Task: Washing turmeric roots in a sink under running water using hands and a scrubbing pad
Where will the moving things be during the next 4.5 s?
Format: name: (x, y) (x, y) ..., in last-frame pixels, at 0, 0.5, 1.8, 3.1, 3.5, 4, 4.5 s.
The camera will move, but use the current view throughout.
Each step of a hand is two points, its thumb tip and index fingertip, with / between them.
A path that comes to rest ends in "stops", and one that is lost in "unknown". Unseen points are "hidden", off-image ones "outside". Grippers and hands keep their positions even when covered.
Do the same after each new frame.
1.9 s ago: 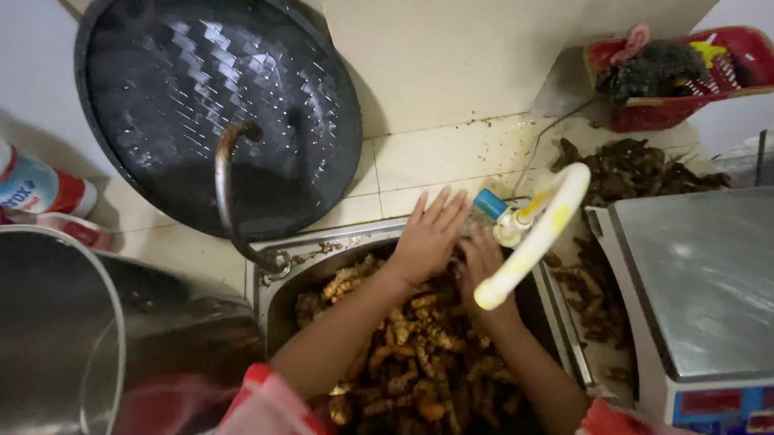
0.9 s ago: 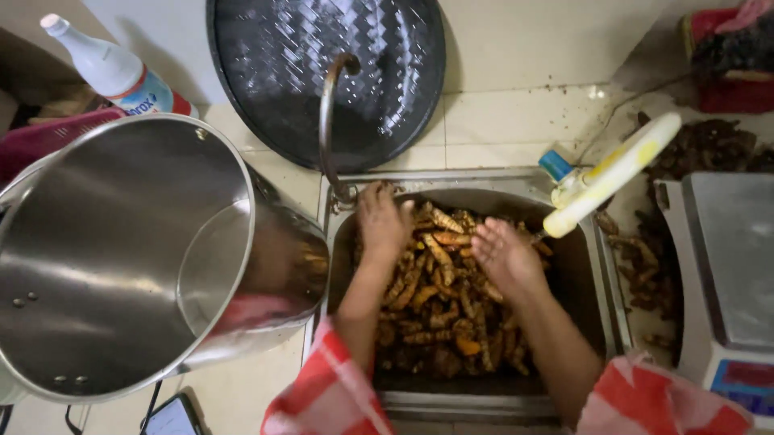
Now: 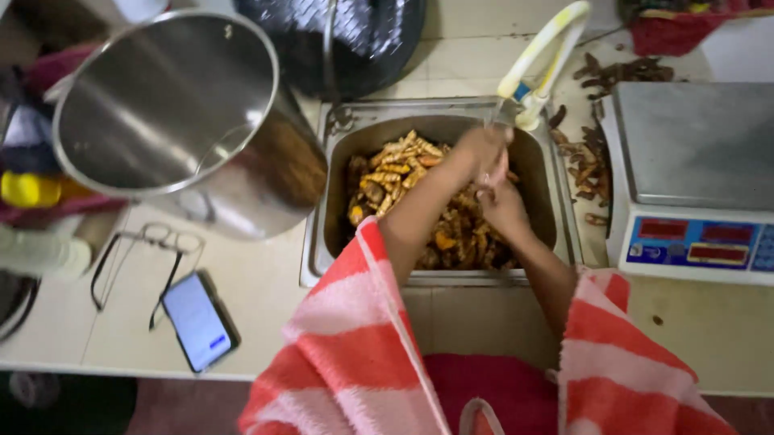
orange turmeric root: hidden hidden (477, 176) hidden hidden (495, 152) (476, 156)
left hand: (510, 143)/(507, 167) (423, 247)/(423, 235) (472, 173)/(473, 175) (501, 147)/(511, 155) (489, 144)/(508, 163) (499, 177)/(497, 145) (486, 156)/(481, 170)
right hand: (479, 194)/(483, 184) (459, 192)/(458, 184) (475, 146)/(466, 142) (500, 151)/(488, 151) (492, 142)/(482, 139) (499, 123)/(486, 137) (483, 138)/(472, 133)

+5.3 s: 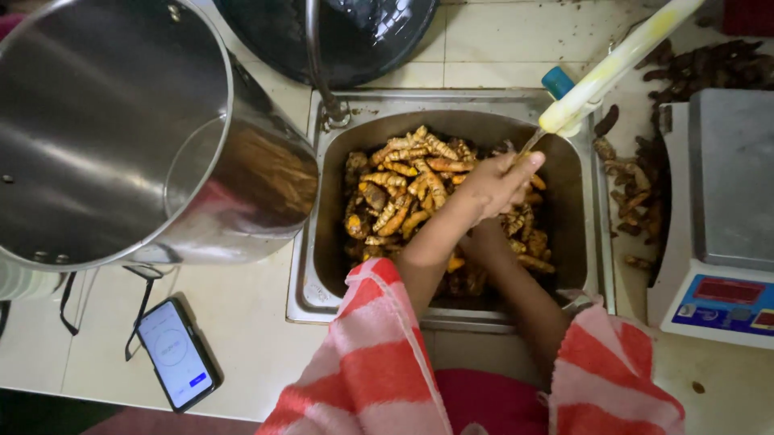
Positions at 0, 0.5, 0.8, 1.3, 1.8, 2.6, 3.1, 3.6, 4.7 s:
orange turmeric root: (520, 161) (509, 183) (410, 233) (451, 201) (506, 159) (491, 184) (485, 190) (495, 185) (501, 204)
left hand: (540, 155)/(527, 182) (516, 159)/(515, 186) (417, 253)/(415, 227) (443, 187)/(459, 201) (505, 174)/(502, 151) (483, 186)/(480, 170) (487, 192)/(485, 178) (497, 191)/(494, 173) (498, 193)/(495, 186)
right hand: (451, 230)/(456, 216) (490, 202)/(486, 208) (502, 230)/(507, 216) (510, 150)/(495, 150) (525, 159)/(516, 149) (508, 177)/(503, 159) (492, 195)/(487, 179) (500, 182)/(495, 176) (506, 169)/(513, 168)

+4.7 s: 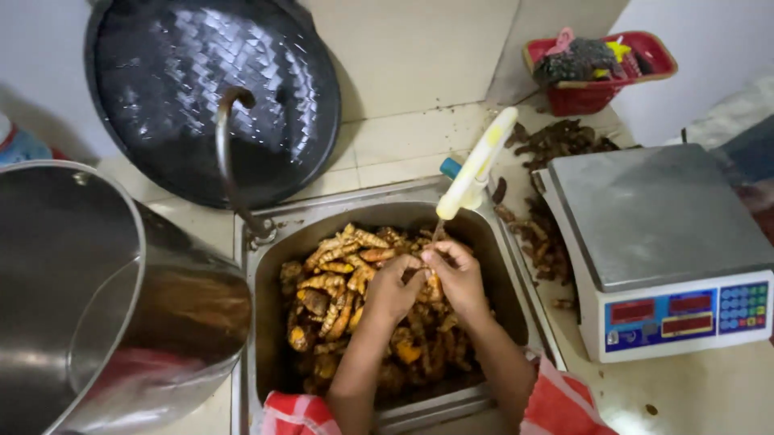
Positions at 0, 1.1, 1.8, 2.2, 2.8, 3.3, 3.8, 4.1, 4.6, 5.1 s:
orange turmeric root: (432, 282) (427, 266) (435, 272) (432, 277) (437, 270) (428, 275) (434, 284) (431, 240) (405, 251) hidden
left hand: (426, 273)/(422, 266) (424, 257)/(423, 264) (432, 268)/(422, 264) (428, 275)/(418, 264) (405, 267)/(394, 271) (349, 306)/(344, 306) (437, 251)/(434, 251) (442, 239)/(431, 208) (420, 252)/(416, 229) (435, 262)/(440, 233)
right hand: (428, 250)/(433, 247) (429, 246)/(429, 256) (432, 240)/(431, 243) (430, 253)/(422, 255) (438, 248)/(429, 248) (432, 251)/(426, 247) (537, 167)/(525, 169) (642, 67)/(640, 58) (633, 63)/(634, 69) (613, 37)/(618, 38)

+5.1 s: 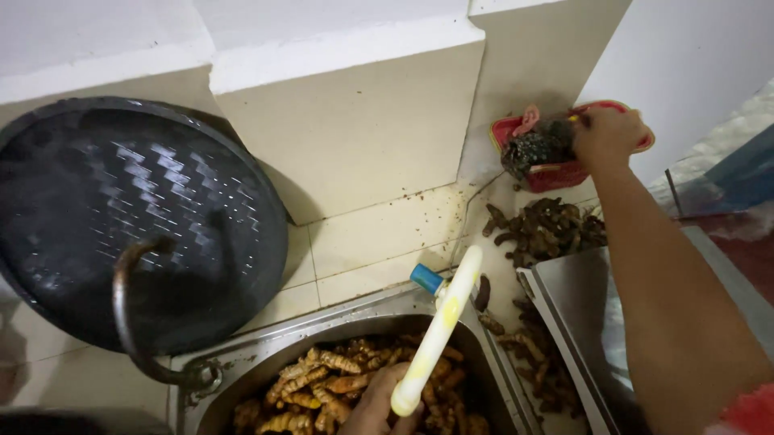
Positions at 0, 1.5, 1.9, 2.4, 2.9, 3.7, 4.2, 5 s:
orange turmeric root: hidden (434, 400) (406, 433) (417, 407) (431, 377) (411, 387) (412, 387) (420, 400)
gray mesh scrubbing pad: hidden (414, 427) (380, 431) (386, 401) (416, 424) (391, 408) (378, 416) (416, 411)
left hand: (413, 412)/(417, 369) (428, 412)/(413, 391) (371, 400)/(392, 382) (373, 388)/(372, 363) (421, 433)/(411, 423) (387, 410)/(387, 398) (363, 412)/(373, 400) (411, 421)/(407, 403)
right hand: (576, 117)/(581, 117) outside outside/(416, 415) (422, 376)/(403, 388) (434, 359)/(410, 349) (417, 363)/(397, 354) (420, 365)/(396, 352) (409, 370)/(397, 382)

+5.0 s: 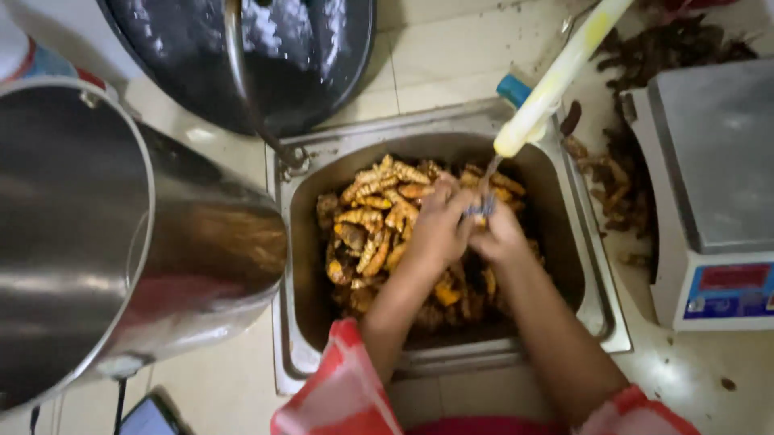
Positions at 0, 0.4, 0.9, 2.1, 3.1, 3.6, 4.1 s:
orange turmeric root: (481, 208) (478, 207) (470, 211) (465, 210) (469, 206) (475, 210) (480, 198)
gray mesh scrubbing pad: (480, 207) (472, 212) (454, 196) (462, 191) (449, 208) (466, 223) (416, 188)
left hand: (474, 216)/(474, 198) (466, 235)/(467, 209) (445, 198)/(451, 186) (451, 197)/(454, 181) (435, 204)/(448, 200) (458, 220)/(471, 206) (411, 196)/(415, 180)
right hand: (475, 181)/(461, 190) (477, 177)/(452, 189) (477, 188)/(464, 193) (461, 180)/(456, 192) (474, 183)/(465, 194) (479, 193)/(464, 196) (486, 176)/(472, 176)

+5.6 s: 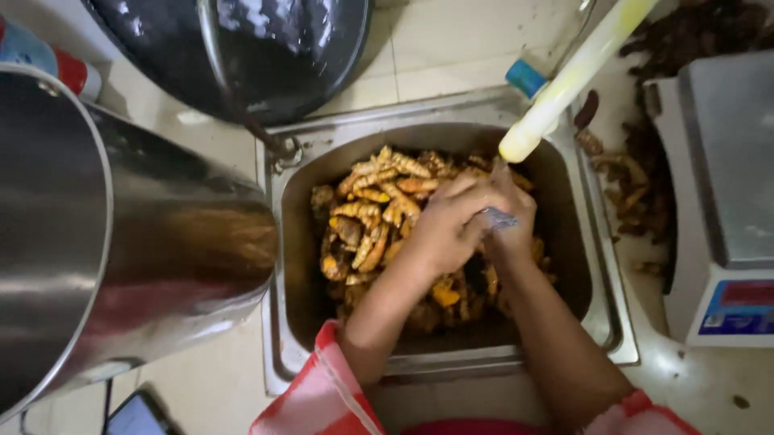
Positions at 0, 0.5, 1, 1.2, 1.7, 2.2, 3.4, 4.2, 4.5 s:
orange turmeric root: hidden (498, 221) (469, 203) (477, 209) (481, 204) (470, 211) (459, 202) (476, 180) (467, 205)
gray mesh scrubbing pad: (498, 219) (448, 212) (429, 173) (485, 188) (464, 197) (441, 187) (424, 182) (482, 205) (461, 175)
left hand: (491, 218)/(508, 208) (436, 210)/(452, 200) (426, 176)/(432, 164) (470, 186)/(482, 177) (458, 196)/(466, 187) (428, 184)/(437, 176) (425, 181)/(429, 167) (483, 216)/(474, 204) (459, 183)/(453, 180)
right hand: (494, 175)/(480, 195) (525, 170)/(498, 210) (479, 176)/(464, 184) (469, 198)/(468, 195) (489, 180)/(468, 202) (473, 187)/(459, 209) (475, 180)/(465, 188) (483, 163)/(463, 173) (475, 180)/(461, 181)

